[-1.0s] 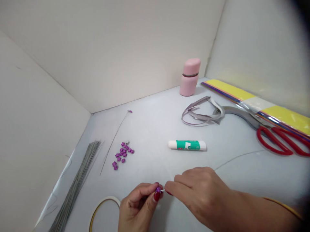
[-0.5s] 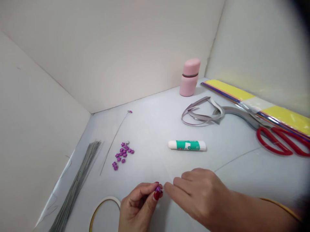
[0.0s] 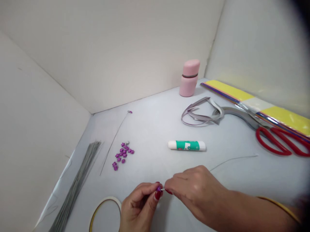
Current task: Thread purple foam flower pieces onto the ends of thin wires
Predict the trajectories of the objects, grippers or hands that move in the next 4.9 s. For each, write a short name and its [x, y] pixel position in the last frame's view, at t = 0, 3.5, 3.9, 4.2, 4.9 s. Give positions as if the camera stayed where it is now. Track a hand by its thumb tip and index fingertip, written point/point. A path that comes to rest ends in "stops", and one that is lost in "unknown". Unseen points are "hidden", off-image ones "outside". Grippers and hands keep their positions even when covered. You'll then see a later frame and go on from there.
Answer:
right hand: [176, 189]/[174, 197] [179, 186]/[175, 194] [183, 189]/[176, 196] [184, 189]/[175, 195] [182, 189]/[175, 195]

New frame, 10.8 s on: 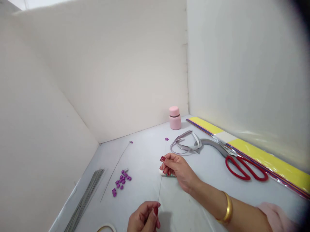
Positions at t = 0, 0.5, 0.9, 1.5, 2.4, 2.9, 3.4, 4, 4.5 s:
thin wire with purple flower tip: [160, 186] [142, 184] [107, 170] [109, 168] [111, 170] stops
roll of narrow white tape: [106, 229] [106, 229] [106, 229] [106, 229] [106, 229] outside [120, 226] [141, 195] [146, 205]
right hand: [161, 158]/[164, 164] [158, 164]/[157, 167] [152, 185]/[154, 190] [153, 186]/[154, 191] [155, 182]/[156, 186] [173, 200]/[174, 206] [160, 203]/[157, 204] [159, 199]/[158, 199] [162, 200]/[167, 206]

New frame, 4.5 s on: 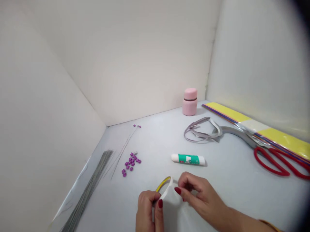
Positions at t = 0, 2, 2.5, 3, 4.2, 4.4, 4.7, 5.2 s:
roll of narrow white tape: [164, 191] [161, 194] [161, 194] [160, 197] [159, 192] stops
thin bare wire: hidden hidden [191, 207] hidden [229, 176] stops
right hand: [180, 186]/[185, 193] [206, 139]/[206, 150] [200, 154]/[212, 176] [252, 155]/[262, 169] [178, 202]/[178, 207] [178, 203]/[178, 209] [179, 198]/[175, 200] [178, 203]/[175, 207]

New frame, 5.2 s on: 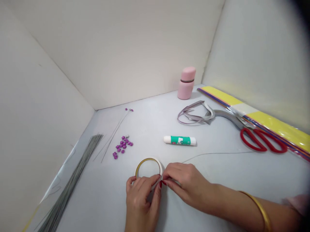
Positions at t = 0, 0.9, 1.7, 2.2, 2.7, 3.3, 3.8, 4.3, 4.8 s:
roll of narrow white tape: [149, 173] [144, 180] [143, 179] [125, 188] [109, 195] stops
purple foam flower piece: hidden hidden hidden hidden hidden [134, 154] [158, 171] [163, 172] [163, 172]
right hand: [167, 179]/[164, 183] [165, 177]/[156, 179] [171, 154]/[170, 159] [173, 159]/[173, 163] [161, 167]/[166, 167] [161, 170]/[166, 172] [166, 166]/[168, 168] [168, 171]/[168, 177] [169, 173]/[168, 179]

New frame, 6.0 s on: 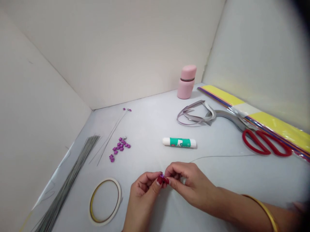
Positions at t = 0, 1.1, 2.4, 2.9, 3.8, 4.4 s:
right hand: [168, 178]/[168, 183] [166, 178]/[168, 185] [166, 178]/[167, 183] [166, 177]/[167, 183] [163, 174]/[171, 175] [163, 175]/[166, 181]

